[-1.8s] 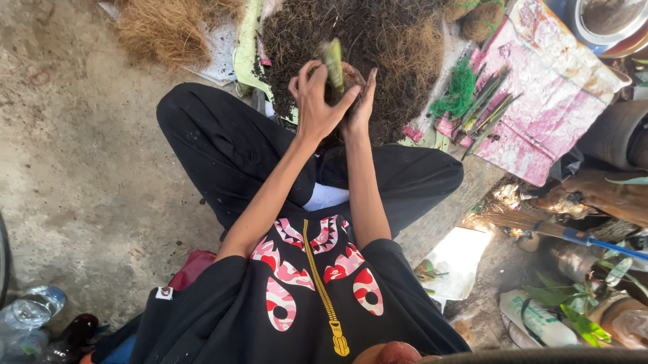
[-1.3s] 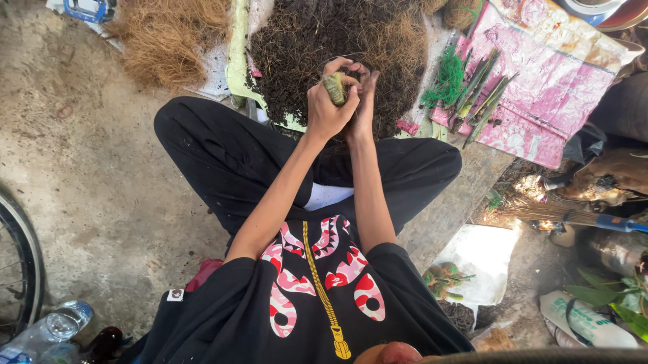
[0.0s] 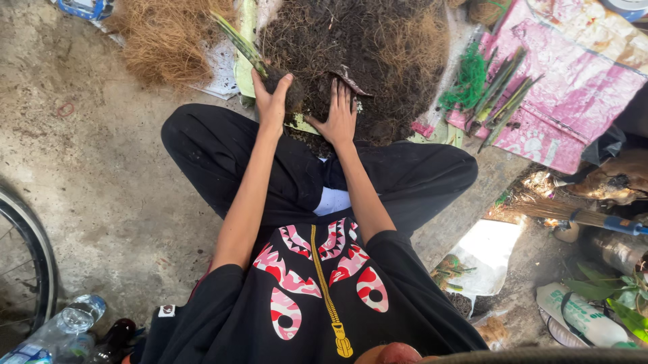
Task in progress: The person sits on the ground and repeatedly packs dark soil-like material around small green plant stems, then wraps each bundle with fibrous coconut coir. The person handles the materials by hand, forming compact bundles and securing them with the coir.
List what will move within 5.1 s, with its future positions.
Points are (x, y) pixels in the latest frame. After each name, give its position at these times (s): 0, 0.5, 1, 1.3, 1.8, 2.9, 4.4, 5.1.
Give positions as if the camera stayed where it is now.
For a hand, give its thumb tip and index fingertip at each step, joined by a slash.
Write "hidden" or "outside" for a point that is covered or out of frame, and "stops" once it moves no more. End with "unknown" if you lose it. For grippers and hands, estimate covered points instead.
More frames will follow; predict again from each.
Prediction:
green plant cutting with soil ball: (275, 80) (282, 89) (282, 85) (285, 89) (290, 87) (290, 89) (349, 90) (319, 65)
left hand: (288, 78)/(256, 70) (293, 85)/(262, 79) (293, 87)/(266, 74) (295, 88)/(264, 73) (280, 79)/(273, 76) (279, 79)/(291, 74) (371, 105)/(368, 103) (340, 74)/(315, 38)
right hand: (305, 121)/(338, 81) (331, 95)/(332, 81) (341, 82)/(345, 68) (333, 83)/(337, 67) (332, 118)/(336, 98) (299, 123)/(295, 99) (401, 80)/(369, 65) (363, 93)/(360, 64)

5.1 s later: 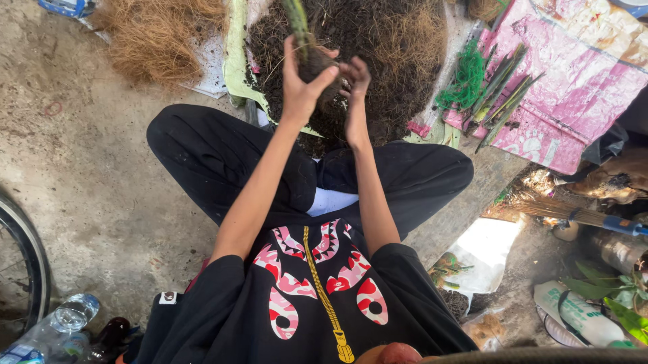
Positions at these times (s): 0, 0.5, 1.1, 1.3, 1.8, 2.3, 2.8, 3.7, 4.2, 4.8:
green plant cutting with soil ball: (314, 63) (277, 75) (279, 78) (280, 76) (283, 84) (292, 87) (304, 91) (326, 92) (328, 93) (294, 79)
left hand: (335, 72)/(309, 34) (293, 81)/(257, 48) (293, 80)/(261, 53) (291, 78)/(262, 50) (282, 76)/(277, 59) (276, 64)/(299, 70) (298, 74)/(309, 71) (342, 91)/(341, 72) (344, 88)/(335, 94) (312, 83)/(300, 55)
right hand: (359, 90)/(357, 60) (300, 116)/(326, 79) (342, 84)/(345, 82) (338, 89)/(341, 82) (332, 101)/(332, 88) (346, 106)/(344, 98) (323, 110)/(334, 74) (365, 79)/(357, 55) (358, 82)/(358, 65) (337, 107)/(345, 87)

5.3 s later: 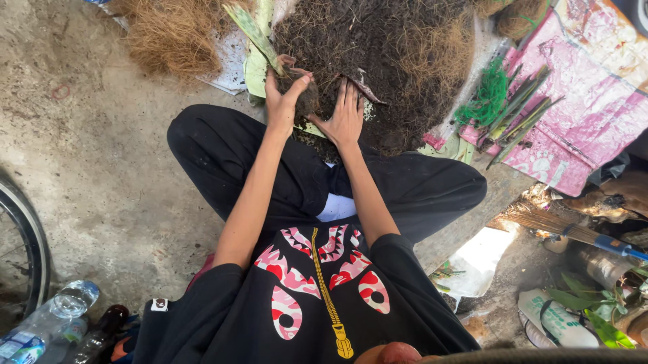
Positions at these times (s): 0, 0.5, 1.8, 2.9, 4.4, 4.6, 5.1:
green plant cutting with soil ball: (292, 82) (291, 84) (303, 88) (308, 90) (341, 97) (313, 83) (283, 81)
left hand: (306, 79)/(292, 61) (303, 77)/(290, 59) (292, 66)/(307, 67) (309, 72)/(294, 72) (353, 77)/(351, 87) (311, 66)/(303, 54) (286, 70)/(277, 61)
right hand: (307, 118)/(348, 79) (331, 105)/(335, 83) (348, 131)/(349, 113) (361, 96)/(367, 74) (389, 87)/(352, 79) (338, 116)/(353, 92) (307, 116)/(335, 79)

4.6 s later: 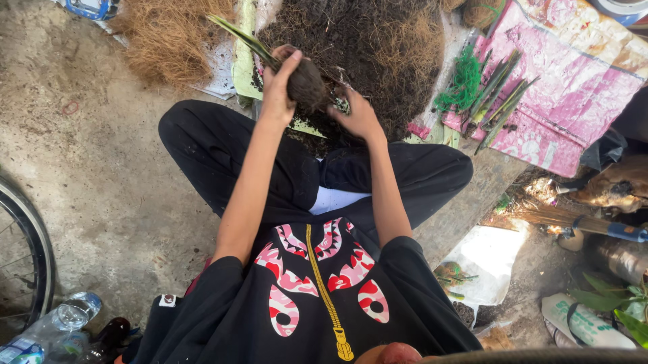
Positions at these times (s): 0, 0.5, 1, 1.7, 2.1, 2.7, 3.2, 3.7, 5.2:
green plant cutting with soil ball: (301, 78) (273, 79) (278, 84) (282, 94) (286, 95) (302, 93) (315, 84) (333, 91) (305, 80)
left hand: (297, 60)/(290, 52) (274, 67)/(266, 60) (281, 73)/(264, 70) (287, 77)/(279, 70) (289, 80)/(283, 67) (290, 70)/(299, 68) (339, 79)/(325, 63) (355, 81)/(342, 80) (320, 79)/(311, 53)
right hand: (328, 111)/(342, 89) (300, 115)/(324, 78) (332, 87)/(336, 85) (328, 91)/(326, 74) (350, 111)/(338, 93) (331, 94)/(331, 78) (363, 83)/(350, 69) (362, 81)/(340, 78) (350, 94)/(334, 79)

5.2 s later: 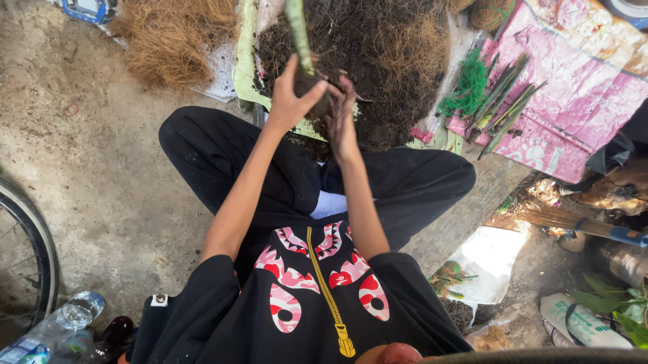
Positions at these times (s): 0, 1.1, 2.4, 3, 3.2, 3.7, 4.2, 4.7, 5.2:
green plant cutting with soil ball: (311, 85) (282, 88) (295, 87) (296, 90) (297, 90) (292, 94) (295, 105) (298, 107) (314, 100)
left hand: (326, 84)/(318, 58) (286, 79)/(279, 67) (301, 79)/(274, 66) (302, 80)/(276, 68) (301, 79)/(275, 68) (282, 74)/(290, 70) (292, 78)/(308, 77) (301, 84)/(303, 81) (324, 97)/(317, 88)
right hand: (356, 99)/(340, 82) (332, 102)/(334, 85) (362, 95)/(362, 82) (348, 84)/(353, 83) (349, 129)/(359, 119) (344, 131)/(345, 122) (307, 101)/(305, 89) (305, 104)/(302, 94) (344, 88)/(325, 84)

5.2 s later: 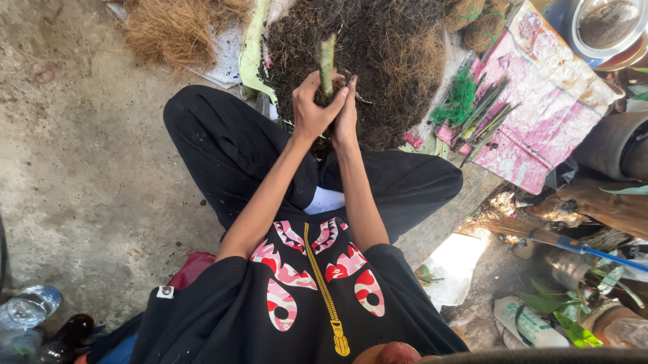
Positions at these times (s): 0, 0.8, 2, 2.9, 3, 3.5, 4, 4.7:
green plant cutting with soil ball: (327, 92) (353, 100) (285, 84) (279, 84) (278, 85) (280, 85) (280, 86) (298, 104)
left hand: (343, 90)/(336, 80) (371, 94)/(365, 72) (293, 77)/(263, 65) (284, 76)/(258, 68) (284, 76)/(258, 69) (285, 76)/(257, 70) (283, 77)/(258, 72) (298, 82)/(310, 78)
right hand: (355, 84)/(334, 79) (382, 90)/(355, 81) (320, 114)/(318, 97) (328, 124)/(325, 109) (335, 125)/(329, 113) (320, 136)/(346, 111) (328, 129)/(331, 120) (311, 97)/(311, 82)

